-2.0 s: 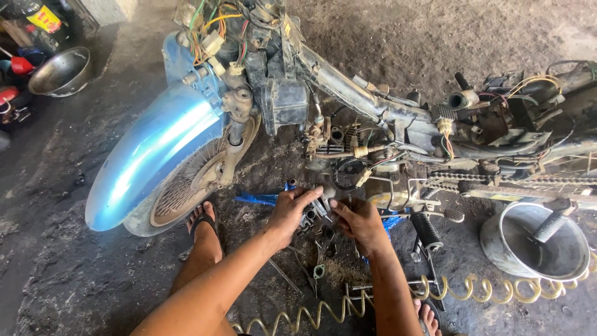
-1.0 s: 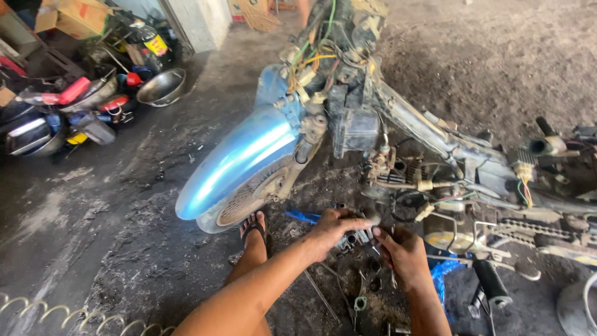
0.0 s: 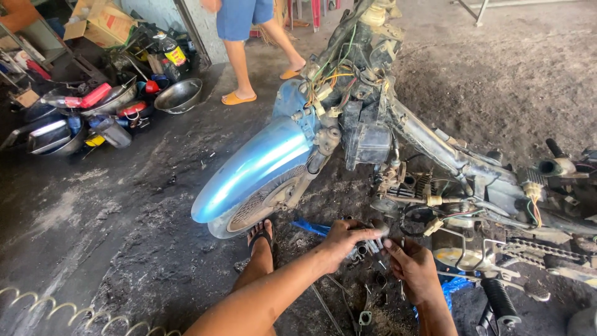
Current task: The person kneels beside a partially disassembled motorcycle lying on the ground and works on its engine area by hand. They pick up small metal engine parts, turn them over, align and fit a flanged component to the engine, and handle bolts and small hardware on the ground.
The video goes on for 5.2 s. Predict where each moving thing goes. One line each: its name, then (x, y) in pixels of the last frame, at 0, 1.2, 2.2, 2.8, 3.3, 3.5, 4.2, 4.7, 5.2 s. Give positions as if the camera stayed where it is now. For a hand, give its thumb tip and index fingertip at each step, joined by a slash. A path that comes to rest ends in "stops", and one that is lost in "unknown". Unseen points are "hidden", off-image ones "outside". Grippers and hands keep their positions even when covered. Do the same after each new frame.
silver carburetor: (366, 248) (369, 250) (367, 250) (362, 251) (364, 249) (366, 249) (365, 250) (362, 256) (359, 258)
curved flanged intake pipe: (382, 228) (386, 229) (383, 232) (381, 234) (382, 232) (384, 232) (386, 231) (396, 241) (404, 242)
left hand: (380, 237)/(378, 236) (384, 236)/(381, 233) (381, 235)/(377, 237) (377, 236)/(372, 241) (377, 236)/(371, 238) (377, 237)/(372, 241) (375, 240)/(366, 246) (371, 232)/(383, 242) (374, 238)/(380, 243)
right hand: (387, 243)/(385, 242) (389, 242)/(389, 242) (388, 245)/(388, 242) (385, 242)/(384, 242) (389, 243)/(387, 239) (388, 245)/(388, 242) (391, 244)/(389, 244) (411, 244)/(404, 248) (422, 249)/(412, 248)

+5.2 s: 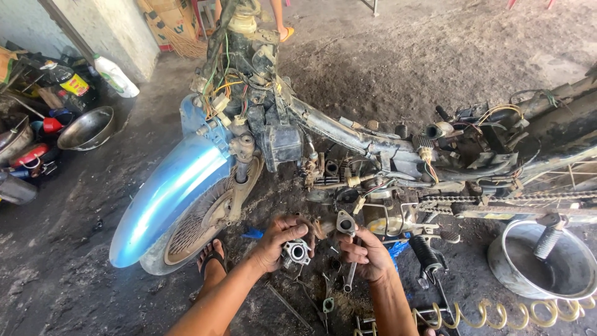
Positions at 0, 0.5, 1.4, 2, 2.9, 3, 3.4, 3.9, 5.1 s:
silver carburetor: (296, 253) (302, 259) (308, 263) (306, 259) (289, 247) (292, 245) (292, 239) (310, 234) (292, 302)
curved flanged intake pipe: (336, 225) (332, 233) (324, 229) (322, 229) (327, 243) (328, 244) (313, 240) (323, 251) (362, 283)
small steel wrench: (351, 273) (354, 275) (337, 266) hidden hidden hidden hidden hidden (325, 269)
left hand: (306, 229)/(314, 232) (321, 241)/(324, 225) (321, 251)/(317, 243) (320, 250)/(313, 240) (301, 234)/(299, 235) (301, 231)/(303, 230) (295, 219)/(295, 233) (305, 235)/(302, 218) (301, 240)/(306, 217)
right hand: (355, 227)/(347, 229) (350, 228)/(342, 235) (339, 221)/(336, 225) (334, 222)/(327, 220) (337, 248)/(338, 251) (318, 245)/(319, 251) (296, 250)/(300, 246) (323, 231)/(317, 242) (303, 298)/(310, 298)

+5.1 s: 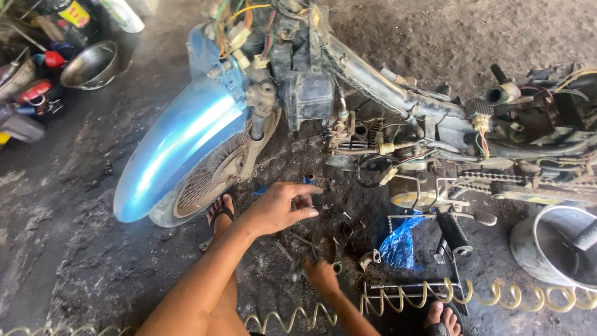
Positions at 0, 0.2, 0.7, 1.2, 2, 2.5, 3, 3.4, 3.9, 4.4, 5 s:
silver carburetor: (297, 271) (282, 287) (270, 277) stops
curved flanged intake pipe: (369, 259) (369, 259) (369, 259) (369, 259) (363, 261) (354, 253) (334, 227) (331, 220) (337, 220) (327, 218) (323, 193)
small steel wrench: (337, 248) (337, 248) (339, 242) (341, 247) (323, 284) stops
left hand: (315, 214)/(322, 190) (313, 216)/(321, 194) (315, 214)/(319, 194) (321, 192)/(318, 171) (326, 181)/(321, 163) (322, 203)/(322, 192) (337, 230)/(337, 218) (344, 221)/(333, 214) (338, 238)/(340, 210) (338, 205)/(337, 213) (310, 170)/(325, 189)
right hand: (307, 264)/(314, 264) (288, 278)/(297, 288) (334, 251)/(342, 253) (336, 268)/(341, 264) (373, 252)/(377, 240) (359, 248)/(365, 246) (338, 216)/(331, 210) (337, 210)/(332, 207) (343, 209)/(335, 203) (336, 204)/(328, 204) (337, 272)/(341, 249)

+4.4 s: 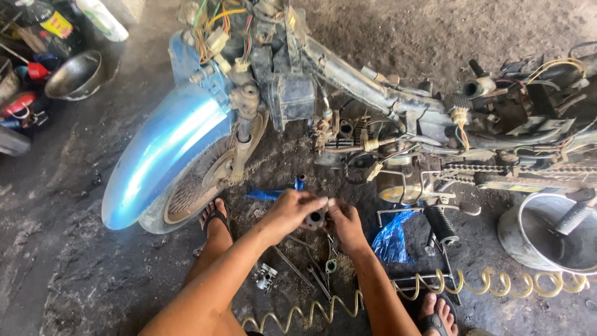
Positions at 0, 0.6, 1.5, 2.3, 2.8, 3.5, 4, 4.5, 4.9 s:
curved flanged intake pipe: (316, 217) (310, 192) (308, 185) (322, 189) (321, 189) (339, 189) (332, 195) (349, 186) (352, 188)
pale green gasket: (330, 266) (328, 265) (329, 195) (326, 195) (324, 193) (320, 195) (314, 190) (330, 185) (334, 186)
left hand: (326, 203)/(326, 211) (297, 170)/(313, 188) (293, 175)/(309, 174) (322, 190)/(324, 180) (321, 187)/(326, 176) (312, 187)/(323, 181) (315, 187)/(323, 179) (322, 180)/(328, 187) (329, 187)/(331, 184)
right hand: (326, 203)/(319, 203) (331, 270)/(335, 247) (336, 200)/(335, 198) (333, 200)/(333, 200) (330, 200)/(330, 201) (345, 206)/(342, 191) (334, 207)/(338, 189) (346, 198)/(353, 178) (345, 199)/(352, 176)

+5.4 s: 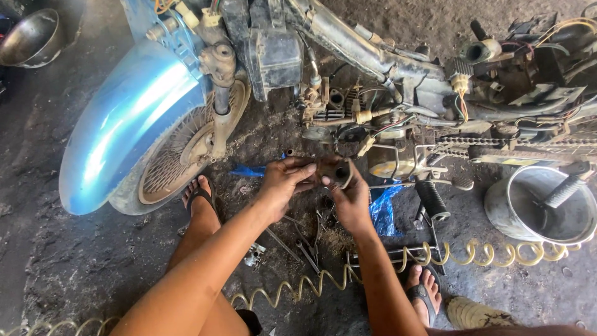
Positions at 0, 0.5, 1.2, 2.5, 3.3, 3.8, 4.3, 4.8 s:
curved flanged intake pipe: (334, 171) (342, 216) (349, 219) stops
black flange spacer: (326, 203) (326, 203) (326, 203) (330, 199) (315, 164) (326, 157) stops
left hand: (312, 169)/(311, 167) (306, 206)/(301, 191) (305, 214)/(304, 197) (300, 216)/(299, 199) (298, 186)/(296, 182) (302, 186)/(303, 170) (305, 191)/(305, 172) (308, 183)/(304, 168)
right hand: (324, 181)/(329, 161) (343, 221)/(348, 210) (348, 240)/(358, 236) (332, 207)/(333, 208) (309, 184)/(310, 182) (322, 178)/(321, 174) (319, 177)/(322, 171) (319, 175)/(319, 174)

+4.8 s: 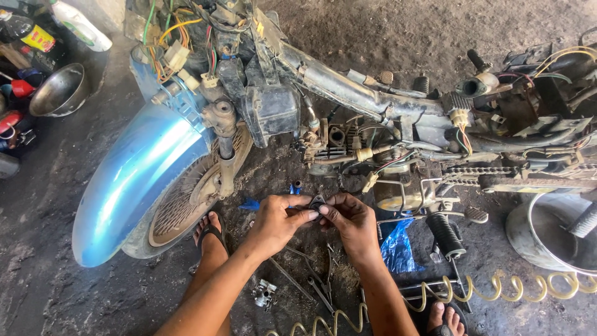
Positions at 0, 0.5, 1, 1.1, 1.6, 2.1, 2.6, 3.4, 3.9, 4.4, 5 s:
black flange spacer: (316, 206) (315, 207) (319, 210) (319, 211) (319, 211) (322, 212) (330, 212) (345, 219) (345, 215) (350, 221) (351, 219)
left hand: (313, 216)/(310, 200) (315, 219)/(312, 200) (314, 210)/(314, 204) (316, 210)/(315, 206) (313, 207)/(312, 205) (316, 209)/(316, 205) (322, 211)/(322, 205) (327, 218)/(327, 217) stops
right hand: (324, 208)/(324, 206) (324, 208)/(323, 206) (328, 208)/(326, 206) (328, 209)/(326, 206) (327, 210)/(325, 206) (332, 212)/(330, 204) (339, 217)/(337, 204) (346, 221)/(341, 210) stops

